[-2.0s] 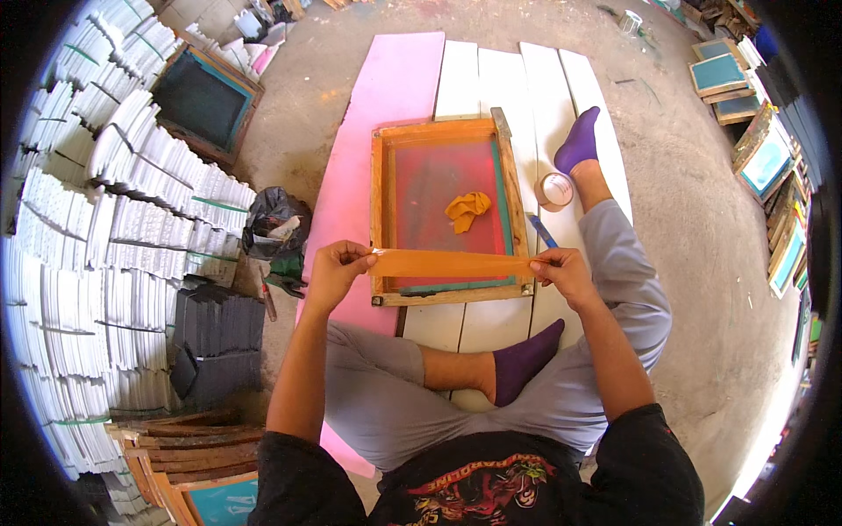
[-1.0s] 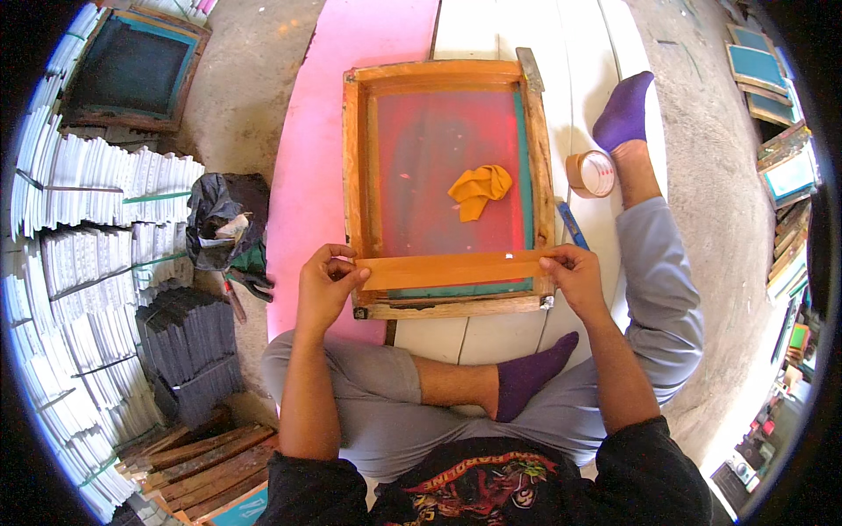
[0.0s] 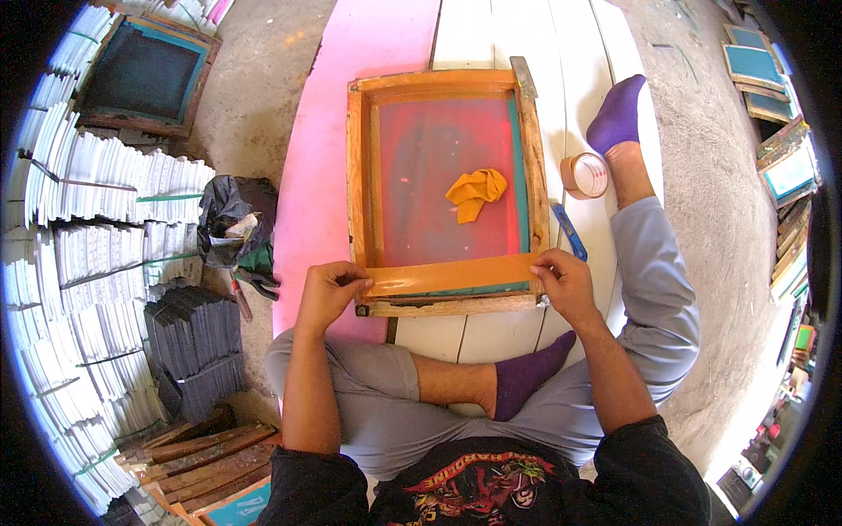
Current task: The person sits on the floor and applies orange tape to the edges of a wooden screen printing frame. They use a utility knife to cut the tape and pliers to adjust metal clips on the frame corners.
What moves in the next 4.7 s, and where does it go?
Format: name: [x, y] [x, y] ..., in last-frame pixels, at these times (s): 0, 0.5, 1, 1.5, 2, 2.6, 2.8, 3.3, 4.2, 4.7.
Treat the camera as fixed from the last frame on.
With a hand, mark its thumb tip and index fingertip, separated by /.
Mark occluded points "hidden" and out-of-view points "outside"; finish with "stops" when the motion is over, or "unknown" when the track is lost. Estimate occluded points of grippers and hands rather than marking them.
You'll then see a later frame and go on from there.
left hand: [367, 279]/[366, 277] [365, 284]/[367, 275] [367, 283]/[367, 278] [368, 286]/[368, 279] [371, 283]/[370, 274] [372, 290]/[373, 286] [370, 285]/[371, 280] [374, 288]/[368, 287] [367, 295]/[367, 291] [373, 299]/[372, 301]
right hand: [535, 270]/[541, 265] [535, 274]/[539, 267] [535, 279]/[536, 272] [534, 279]/[535, 271] [538, 270]/[539, 265] [533, 281]/[530, 276] [537, 274]/[536, 270] [537, 282]/[534, 279] [533, 283]/[533, 280] [530, 291]/[533, 289]

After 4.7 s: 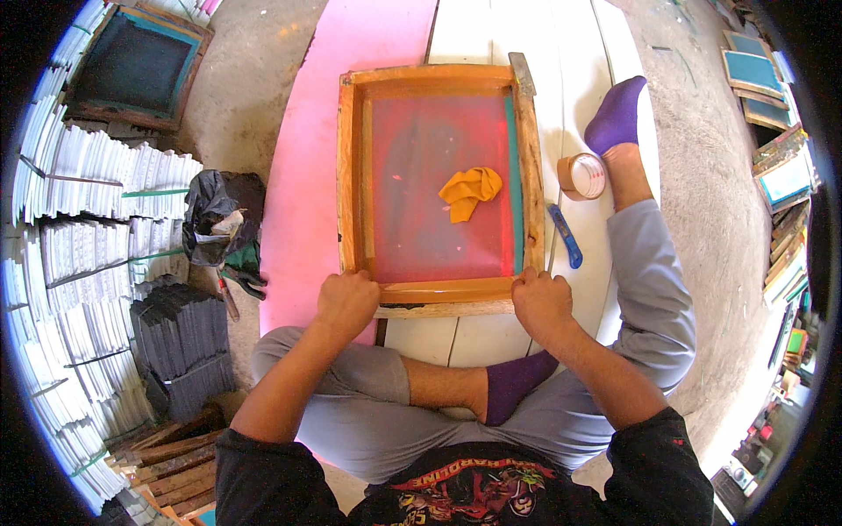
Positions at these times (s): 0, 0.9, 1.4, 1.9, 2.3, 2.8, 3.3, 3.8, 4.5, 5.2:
left hand: [363, 299]/[361, 301] [364, 296]/[363, 299] [368, 294]/[366, 298] [367, 295]/[365, 299] [369, 294]/[367, 297] [367, 293]/[367, 296] [374, 287]/[372, 289] [374, 273]/[372, 273] [394, 274]/[379, 265] [416, 314]/[417, 269]
right hand: [524, 293]/[527, 291] [521, 298]/[524, 297] [517, 297]/[521, 299] [513, 295]/[518, 298] [515, 293]/[518, 295] [516, 290]/[518, 293] [516, 283]/[517, 282] [509, 272]/[509, 271] [529, 252]/[528, 245] [470, 283]/[487, 273]

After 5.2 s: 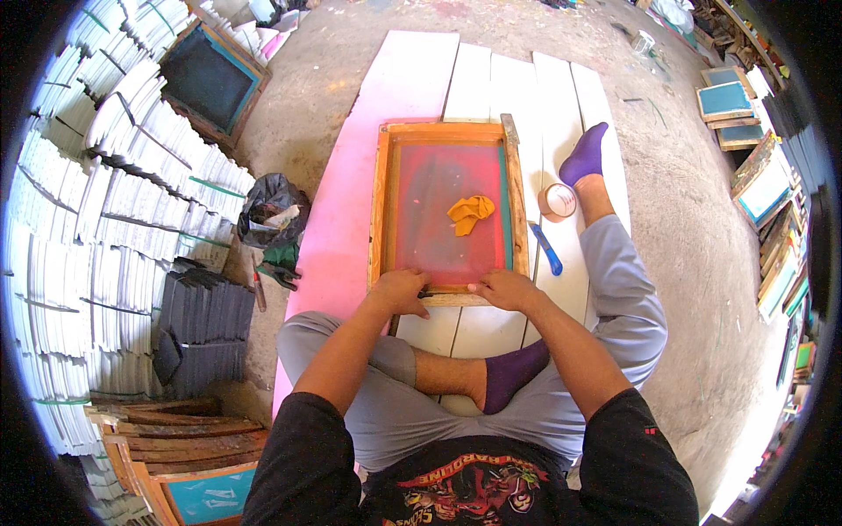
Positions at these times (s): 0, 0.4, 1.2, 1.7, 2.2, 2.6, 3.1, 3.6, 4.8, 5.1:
orange tape strip: [449, 288] [450, 288] [450, 288] [445, 287] [443, 287] [424, 291] [439, 290] [447, 293] stops
left hand: [424, 317]/[427, 281] [412, 316]/[411, 285] [375, 282]/[370, 262] [378, 272]/[379, 257] [380, 270]/[382, 257] [383, 271]/[382, 259] [384, 269]/[380, 259] [407, 297]/[397, 268] [403, 298]/[399, 286] [403, 302]/[400, 286]
right hand: [470, 289]/[485, 287] [467, 306]/[493, 291] [411, 322]/[421, 295] [389, 320]/[393, 287] [386, 317]/[393, 294] [424, 277]/[444, 289] [472, 292]/[496, 291] [493, 313]/[501, 287] [495, 298]/[497, 286] [490, 301]/[492, 289]

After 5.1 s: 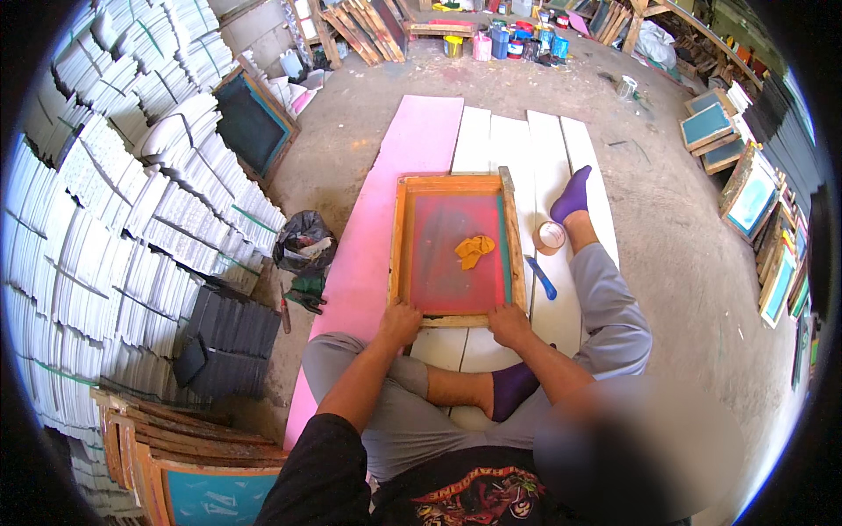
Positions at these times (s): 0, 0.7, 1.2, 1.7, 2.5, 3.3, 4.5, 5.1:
left hand: [415, 331]/[413, 317] [419, 329]/[421, 316] [419, 331]/[418, 317] [415, 331]/[414, 319] [431, 332]/[434, 319] [429, 339]/[425, 326] [421, 338]/[407, 334] [437, 346]/[434, 338]
right hand: [494, 331]/[495, 320] [443, 336]/[446, 317] [490, 335]/[496, 321] [502, 329]/[505, 319] [487, 338]/[490, 319] [459, 346]/[464, 325] [486, 345]/[481, 328] [477, 345]/[482, 326]

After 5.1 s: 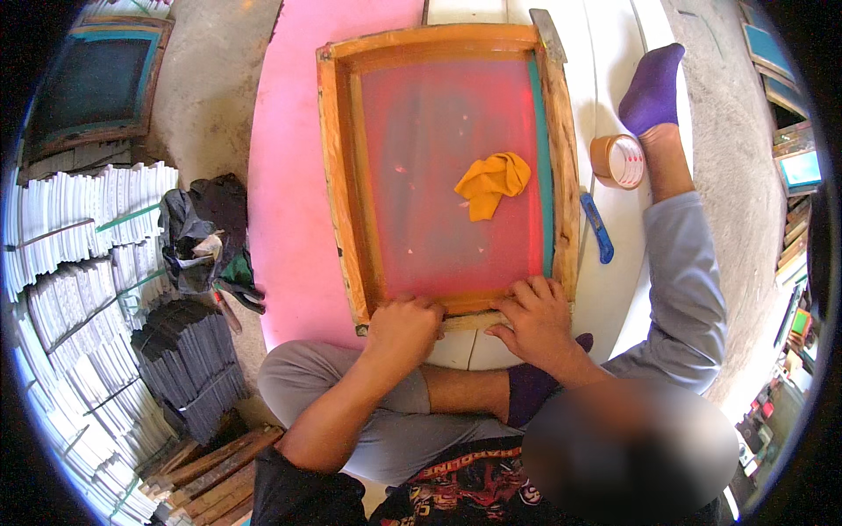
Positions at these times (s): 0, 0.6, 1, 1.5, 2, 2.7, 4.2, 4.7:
roll of orange tape: [617, 160] [619, 159] [613, 153] [607, 156] [616, 180] [549, 340] [611, 291] [613, 284]
left hand: [437, 335]/[430, 321] [439, 330]/[425, 307] [439, 328]/[421, 305] [443, 324]/[426, 299] [464, 304]/[449, 281] [536, 337]/[527, 318] [374, 302]/[371, 305] [387, 297]/[379, 301]
right hand: [493, 333]/[501, 303] [590, 185]/[610, 171] [589, 152]/[611, 136] [588, 154]/[598, 145] [616, 169]/[619, 168] [551, 351]/[568, 309] [592, 317]/[607, 275] [593, 307]/[606, 269]

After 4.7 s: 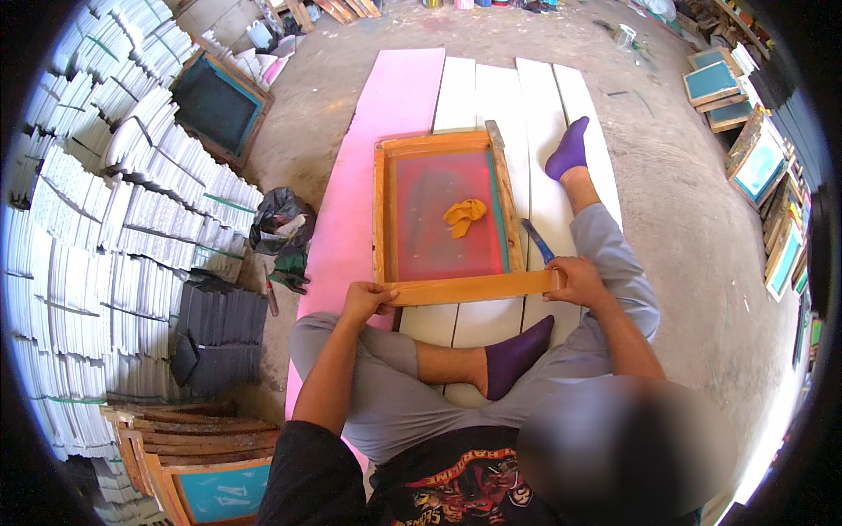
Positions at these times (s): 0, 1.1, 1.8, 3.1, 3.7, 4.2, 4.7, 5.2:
blue utility knife: [538, 241] [538, 241] [538, 241] [552, 230] [533, 287] [526, 288] stops
right hand: [547, 300]/[551, 271] [536, 276]/[542, 273] [517, 294]/[527, 259] [544, 248]/[550, 239] [533, 301]/[539, 278] [526, 301]/[533, 286] [524, 304]/[532, 285] [526, 310]/[532, 286]

